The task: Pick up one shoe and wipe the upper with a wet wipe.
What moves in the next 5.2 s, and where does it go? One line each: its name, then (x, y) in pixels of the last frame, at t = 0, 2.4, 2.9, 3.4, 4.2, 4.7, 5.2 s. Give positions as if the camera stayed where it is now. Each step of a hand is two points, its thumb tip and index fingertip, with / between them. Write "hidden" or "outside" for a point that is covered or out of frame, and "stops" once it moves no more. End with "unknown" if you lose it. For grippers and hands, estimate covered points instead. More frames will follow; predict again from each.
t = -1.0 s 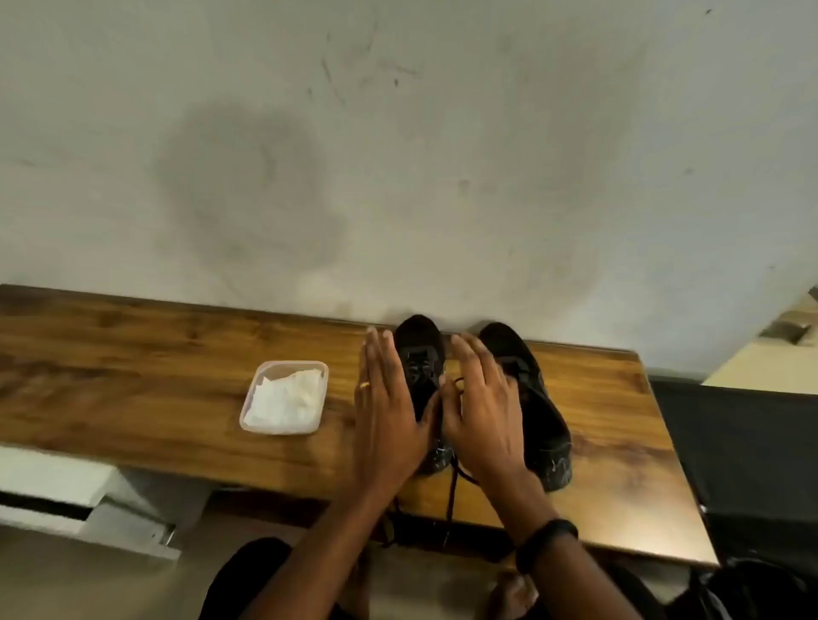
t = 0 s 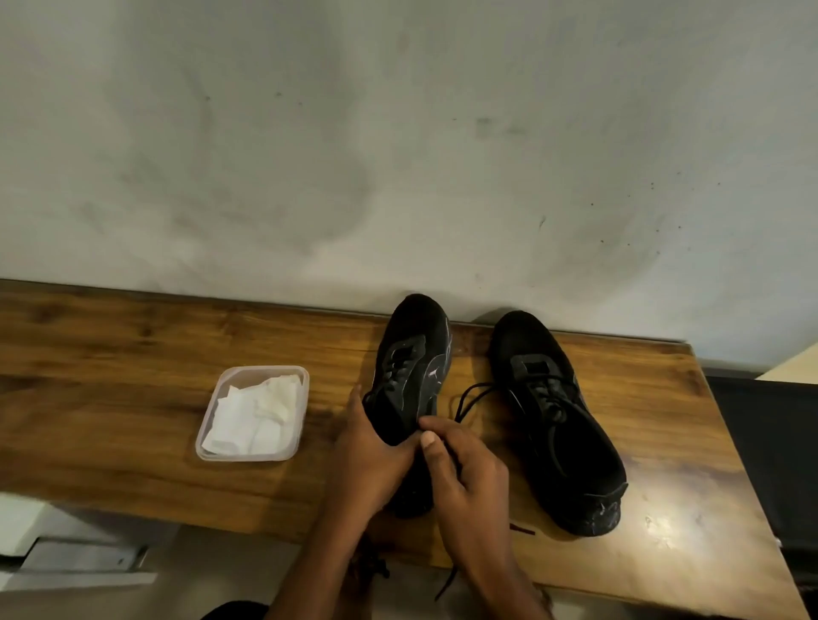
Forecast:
black sneaker with grey side panels: (409, 394) hidden hidden (364, 368) (387, 359) (383, 362) (377, 366)
white wet wipe: (277, 399) hidden (237, 356) (401, 365) (459, 412) (448, 431) (444, 429)
right hand: (431, 433)/(419, 420) (279, 405)/(279, 391) (259, 346)/(253, 356) (429, 361)/(402, 351) (453, 419)/(455, 415) (446, 429)/(449, 399) (439, 433)/(444, 422)

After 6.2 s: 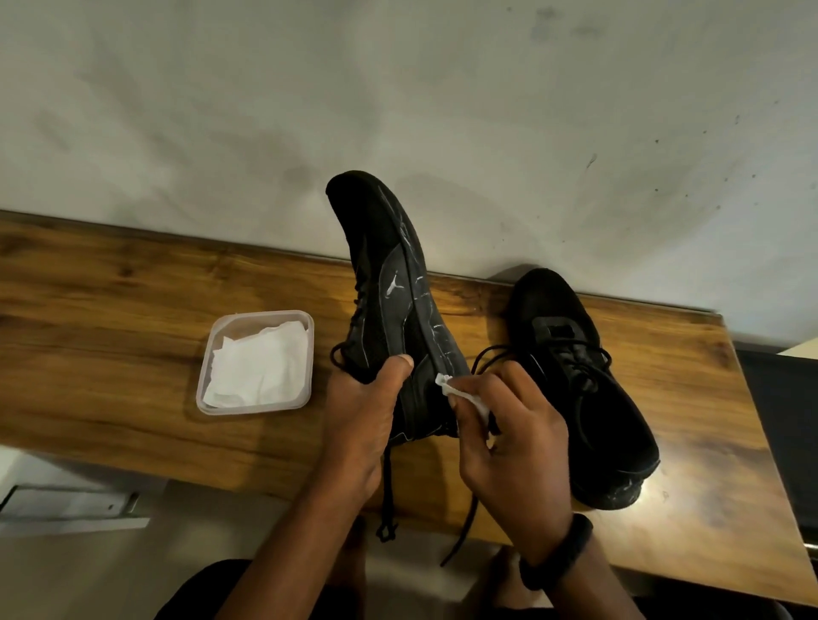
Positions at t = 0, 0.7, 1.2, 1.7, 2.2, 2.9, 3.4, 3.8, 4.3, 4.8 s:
black sneaker with grey side panels: (395, 313) (433, 343) (430, 347) (444, 361) (447, 358) (460, 358) (472, 360) (474, 361) (471, 365) (449, 352)
white wet wipe: (463, 395) (474, 393) (479, 394) (470, 416) (484, 400) (456, 401) (476, 383) (478, 384) (519, 361) (484, 405)
left hand: (406, 358)/(409, 348) (422, 374)/(433, 365) (422, 376)/(427, 372) (432, 381)/(425, 358) (430, 379)/(426, 359) (437, 357)/(437, 355) (439, 362)/(445, 352) (438, 367)/(448, 356) (437, 366)/(446, 357) (418, 352)/(427, 356)
right hand: (454, 401)/(454, 386) (472, 390)/(464, 379) (473, 396)/(470, 382) (458, 419)/(451, 405) (470, 400)/(469, 388) (445, 398)/(444, 390) (466, 382)/(464, 373) (468, 383)/(466, 372) (506, 358)/(510, 353) (468, 408)/(465, 395)

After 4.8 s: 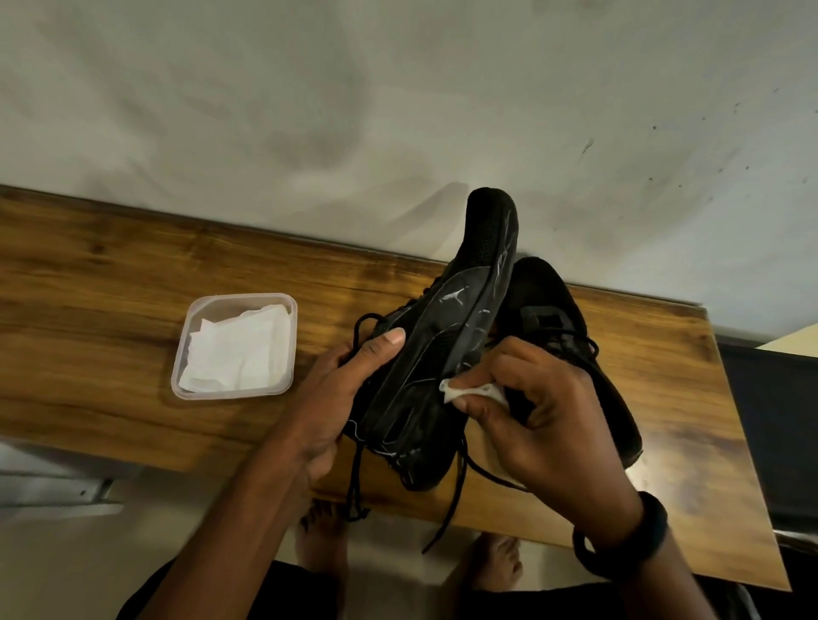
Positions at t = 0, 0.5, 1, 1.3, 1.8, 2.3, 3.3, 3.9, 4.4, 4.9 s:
black sneaker with grey side panels: (437, 339) (447, 351) (446, 354) (452, 365) (451, 364) (442, 351) (457, 353) (453, 346) (465, 351) (458, 350)
white wet wipe: (472, 392) (482, 396) (497, 375) (530, 343) (519, 346) (490, 369) (491, 349) (462, 358) (462, 363) (455, 380)
left hand: (405, 338)/(414, 343) (406, 349)/(421, 356) (409, 352)/(415, 359) (421, 357)/(427, 364) (412, 358)/(424, 360) (405, 351)/(415, 351) (420, 354)/(429, 339) (422, 345)/(423, 334) (435, 356)/(432, 342) (420, 358)/(426, 341)
right hand: (455, 396)/(452, 383) (470, 394)/(464, 386) (485, 375)/(479, 363) (518, 345)/(520, 334) (507, 351)/(510, 335) (476, 374)/(473, 361) (479, 357)/(481, 342) (456, 363)/(448, 344) (457, 363)/(446, 346) (450, 379)/(433, 363)

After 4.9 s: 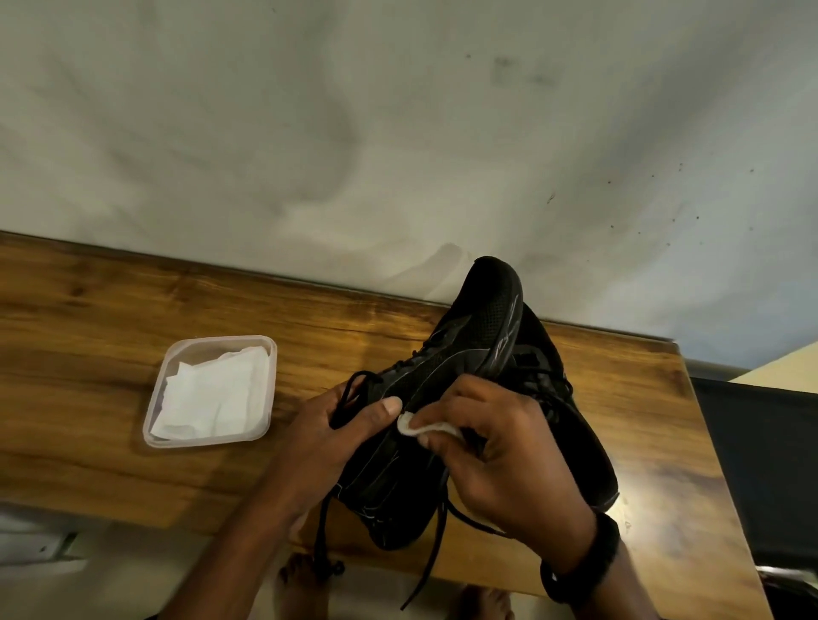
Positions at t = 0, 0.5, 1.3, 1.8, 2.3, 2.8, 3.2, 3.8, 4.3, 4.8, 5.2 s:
black sneaker with grey side panels: (432, 395) (422, 392) (394, 441) (397, 442) (402, 442) (405, 435) (416, 424) (415, 423) (425, 413) (439, 413) (423, 415)
white wet wipe: (427, 427) (422, 412) (433, 408) (464, 395) (495, 378) (507, 374) (539, 358) (540, 362) (567, 371) (552, 391) (513, 381)
left hand: (393, 404)/(401, 385) (394, 399)/(397, 384) (400, 412)/(399, 386) (405, 431)/(402, 382) (413, 448)/(411, 385) (401, 455)/(411, 390) (409, 458)/(409, 378) (397, 466)/(405, 380) (399, 478)/(409, 379) (468, 516)/(435, 325) (459, 482)/(447, 341)
right hand: (421, 427)/(406, 409) (424, 416)/(411, 398) (433, 414)/(424, 398) (461, 401)/(448, 385) (486, 384)/(481, 368) (500, 382)/(498, 367) (529, 359)/(529, 349) (531, 365)/(531, 353) (559, 366)/(553, 353) (543, 382)/(530, 368) (507, 378)/(494, 368)

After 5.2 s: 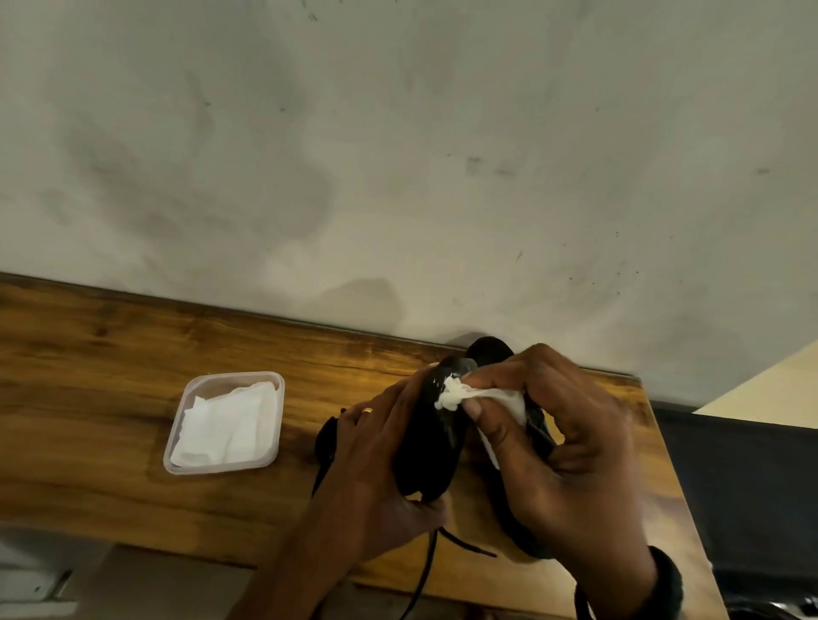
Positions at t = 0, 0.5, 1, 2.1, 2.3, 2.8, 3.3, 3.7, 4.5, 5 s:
black sneaker with grey side panels: (415, 435) (412, 448) (408, 442) (398, 437) (383, 429) (372, 436) (375, 419) (373, 420) (380, 422) (380, 425)
white wet wipe: (479, 399) (493, 399) (484, 418) (457, 463) (448, 450) (443, 473) (454, 489) (451, 444) (430, 486) (436, 481)
left hand: (445, 490)/(435, 373) (449, 504)/(438, 370) (448, 498)/(434, 376) (429, 489)/(409, 364) (416, 506)/(375, 368) (334, 431)/(397, 464) (350, 377)/(401, 386) (351, 384)/(387, 388) (362, 387)/(391, 391) (366, 390)/(392, 394)
right hand: (475, 396)/(466, 390) (484, 401)/(476, 390) (477, 414)/(460, 401) (451, 460)/(444, 452) (446, 446)/(436, 439) (440, 457)/(433, 460) (454, 476)/(446, 477) (445, 446)/(441, 438) (419, 481)/(408, 475) (428, 476)/(413, 469)

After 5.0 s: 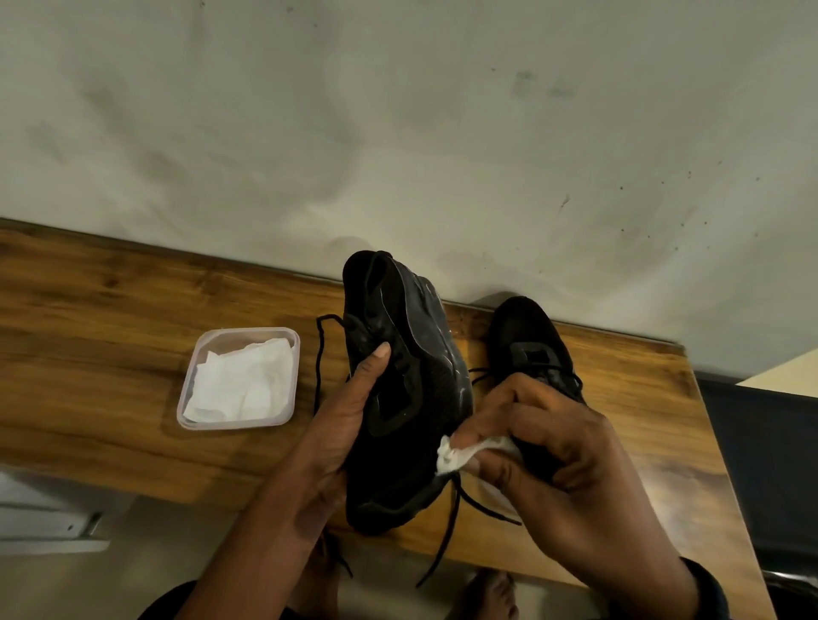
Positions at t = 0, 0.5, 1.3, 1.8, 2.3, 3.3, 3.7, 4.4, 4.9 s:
black sneaker with grey side panels: (403, 387) (403, 391) (404, 394) (401, 403) (404, 408) (404, 415) (409, 419) (417, 429) (415, 432)
white wet wipe: (473, 453) (486, 434) (480, 459) (485, 432) (489, 452) (471, 468) (480, 473) (482, 431) (475, 446)
left hand: (389, 349)/(416, 354) (393, 352)/(423, 362) (383, 338)/(422, 358) (369, 341)/(421, 353) (374, 342)/(419, 359) (377, 355)/(429, 372) (380, 359)/(435, 381) (392, 366)/(439, 389) (397, 369)/(440, 400)
right hand: (464, 447)/(446, 438) (472, 433)/(459, 421) (463, 455)/(451, 444) (475, 429)/(460, 419) (474, 453)/(461, 450) (455, 464)/(447, 462) (463, 464)/(452, 461) (461, 434)/(457, 421) (461, 451)/(450, 436)

